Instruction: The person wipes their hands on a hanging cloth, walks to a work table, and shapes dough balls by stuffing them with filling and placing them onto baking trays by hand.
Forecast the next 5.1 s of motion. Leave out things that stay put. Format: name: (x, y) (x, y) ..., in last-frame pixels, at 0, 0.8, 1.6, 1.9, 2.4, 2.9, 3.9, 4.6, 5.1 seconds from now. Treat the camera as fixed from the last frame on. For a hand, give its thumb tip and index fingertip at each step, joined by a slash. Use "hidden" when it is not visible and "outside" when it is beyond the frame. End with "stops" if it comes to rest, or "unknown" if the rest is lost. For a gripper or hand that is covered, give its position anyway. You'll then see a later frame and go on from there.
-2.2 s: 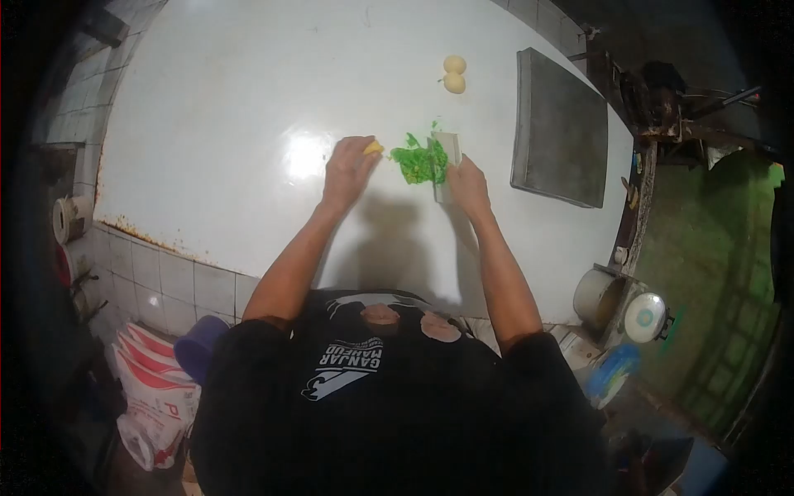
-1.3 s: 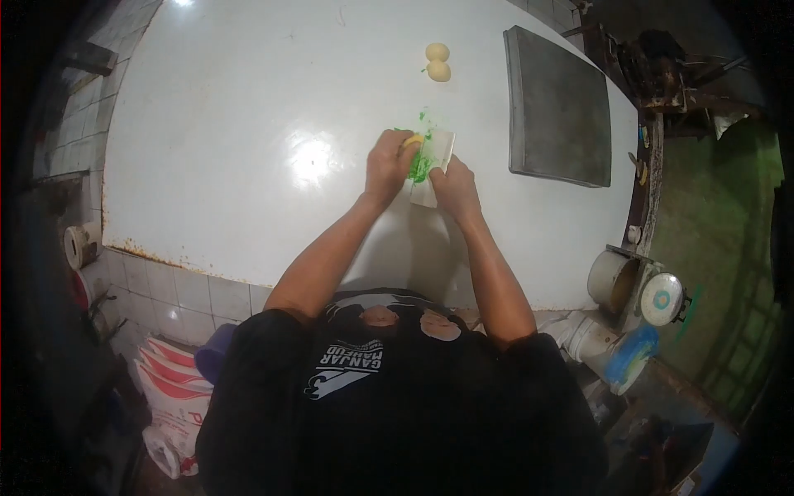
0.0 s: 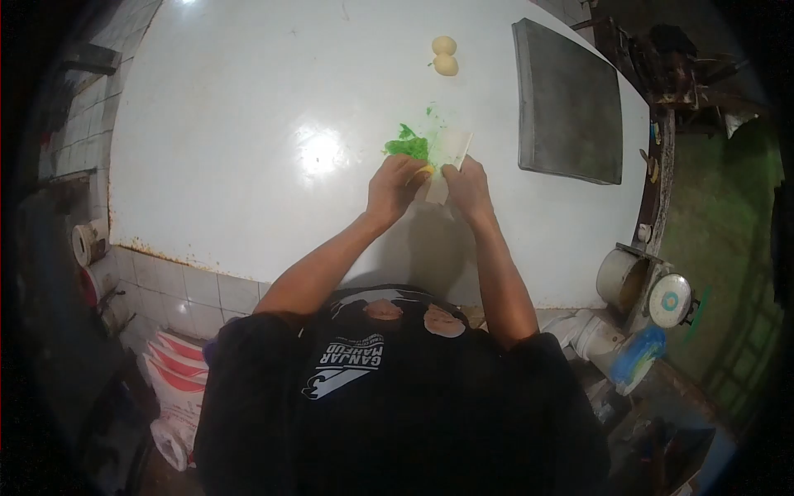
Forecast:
pale plastic dough scraper: (448, 165) (483, 185) (551, 275) (529, 250) (529, 250) (529, 250) hidden hidden hidden
small yellow dough scrap: (424, 170) (399, 134) (399, 134) (399, 134) (399, 134) hidden hidden hidden hidden
dark upside-down baking tray: (571, 104) (571, 104) (571, 104) (578, 112) (571, 98) (433, 116) (450, 357) hidden hidden
left hand: (424, 173)/(422, 163) (409, 94)/(402, 69) (536, 140)/(522, 127) (551, 140)/(524, 123) (518, 102)/(495, 81) (315, 154)/(310, 141) (326, 453)/(312, 434) (440, 398)/(442, 395) (486, 349)/(484, 344)
right hand: (452, 165)/(449, 161) (487, 193)/(481, 183) (546, 255)/(548, 247) (624, 173)/(621, 172) (609, 179)/(603, 178) (500, 206)/(506, 203) (246, 370)/(236, 387) (260, 332)/(265, 324) (380, 403)/(372, 399)

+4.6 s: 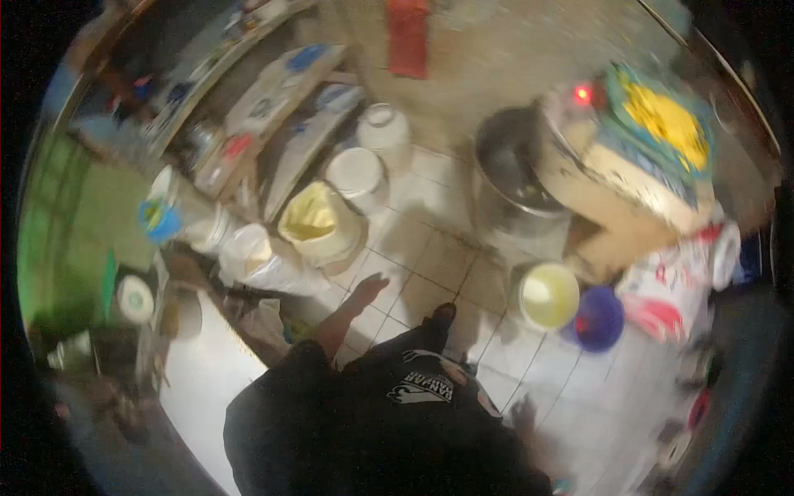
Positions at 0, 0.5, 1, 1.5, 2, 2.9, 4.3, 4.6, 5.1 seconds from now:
left hand: (387, 286)/(387, 274) (336, 292)/(338, 290) (351, 142)/(354, 139) (281, 100)/(284, 99) outside outside outside outside outside
right hand: (532, 394)/(525, 395) (467, 254)/(474, 257) (425, 170)/(430, 165) outside outside outside outside outside (398, 5)/outside

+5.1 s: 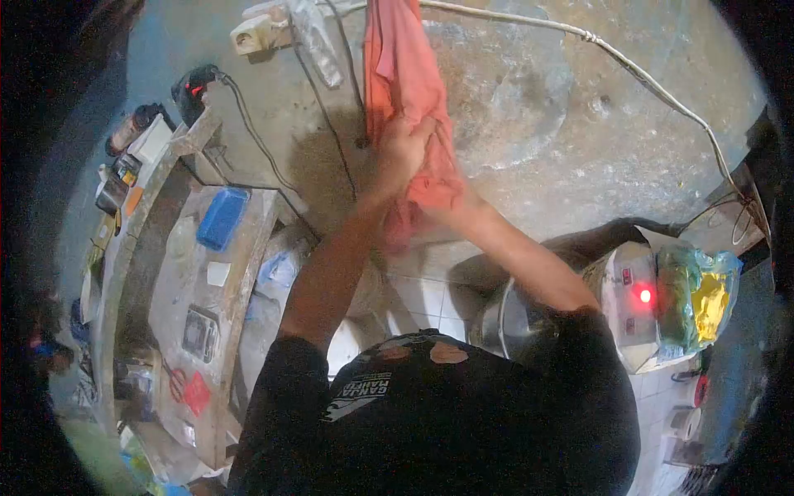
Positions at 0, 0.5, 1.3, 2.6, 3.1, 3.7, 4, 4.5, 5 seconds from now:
left hand: (435, 125)/(425, 112) (404, 122)/(413, 120) (433, 148)/(425, 121) (380, 131)/(389, 124) (407, 256)/(401, 223) (456, 408)/(449, 408) (526, 437)/(518, 435) (650, 453)/(646, 454) (676, 448)/(670, 448)
right hand: (404, 188)/(395, 164) (409, 194)/(401, 184) (421, 110)/(415, 106) (383, 148)/(384, 143) (433, 279)/(440, 262) outside outside outside (660, 489)/(657, 489)

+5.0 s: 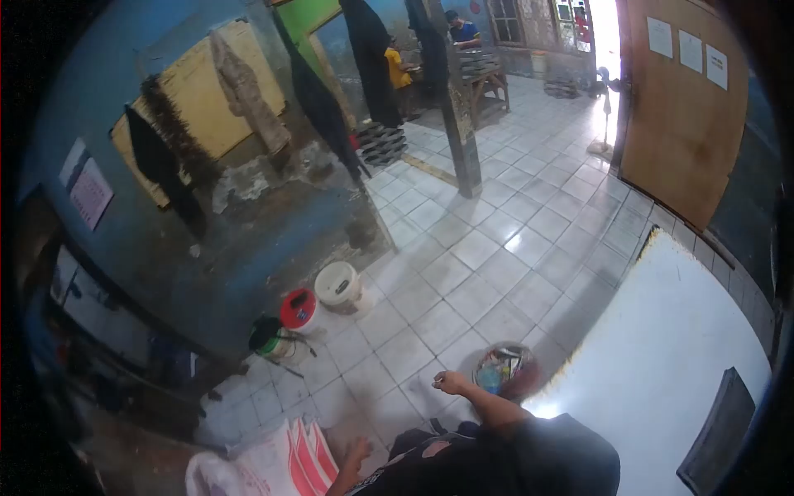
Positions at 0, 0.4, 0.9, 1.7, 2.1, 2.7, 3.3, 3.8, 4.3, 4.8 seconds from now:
left hand: (365, 434)/(371, 437) (347, 348)/(349, 355) (423, 180)/(425, 184) (494, 129)/(493, 133) (513, 107)/(512, 112) (503, 101)/(503, 103) (523, 77)/(523, 80) (535, 67)/(534, 70) (538, 59)/(538, 61) (517, 67)/(517, 70)
right hand: (433, 386)/(437, 379) (483, 322)/(488, 327) (509, 265)/(516, 268) (550, 171)/(552, 176) (559, 138)/(560, 142) (550, 101)/(552, 104) (559, 90)/(560, 91) (553, 70)/(554, 72) (561, 79)/(562, 80) (544, 62)/(544, 63)

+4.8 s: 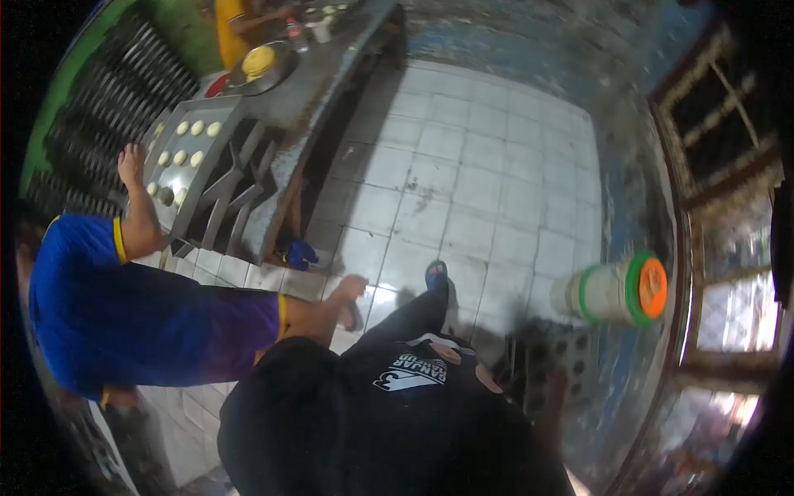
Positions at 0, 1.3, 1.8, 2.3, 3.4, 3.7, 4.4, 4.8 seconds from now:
metal baking tray with nine buns: (186, 161) (186, 161) (187, 170) (185, 158) (187, 176) (188, 177) (273, 385) (287, 367)
left hand: (370, 285)/(366, 287) (229, 107)/(212, 110) (220, 123)/(206, 130) (213, 120)/(211, 129) (203, 152)/(208, 163) (201, 167)/(204, 178) (328, 364)/(335, 373) (317, 369)/(319, 373)
right hand: (551, 366)/(549, 368) (237, 53)/(235, 61) (177, 169)/(169, 173) (235, 51)/(232, 56) (232, 69)/(227, 72) (253, 83)/(247, 95) (253, 246)/(246, 258) (249, 289)/(240, 290)

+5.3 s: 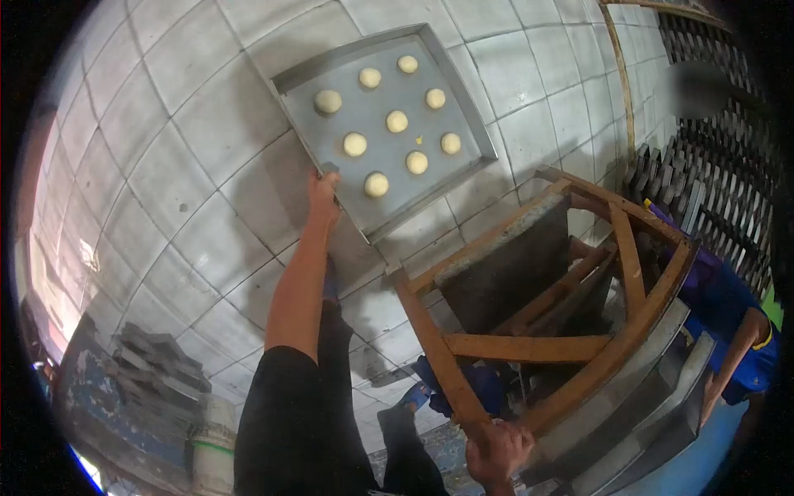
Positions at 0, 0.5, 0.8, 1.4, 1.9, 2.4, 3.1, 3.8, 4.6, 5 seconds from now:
pale dough ball: (608, 457) (608, 457) (608, 457) (608, 457) (604, 482) (568, 492) (572, 460) (584, 457) (559, 482) (546, 484)
pinch of yellow filling: hidden hidden hidden hidden hidden hidden (598, 447) (585, 459) hidden hidden
left hand: (338, 177)/(323, 160) (333, 166)/(330, 155) (350, 235)/(350, 217) outside outside (578, 491)/(571, 490) (567, 468)/(575, 459) (579, 457)/(587, 451) (561, 485)/(565, 477) (544, 488)/(547, 480)
right hand: (472, 442)/(487, 429) (472, 445)/(487, 433) (487, 459)/(501, 444) outside (604, 486)/(616, 476) outside/(573, 493) (594, 450)/(596, 446) (578, 467)/(589, 462) (556, 484)/(561, 479) (549, 494)/(553, 491)

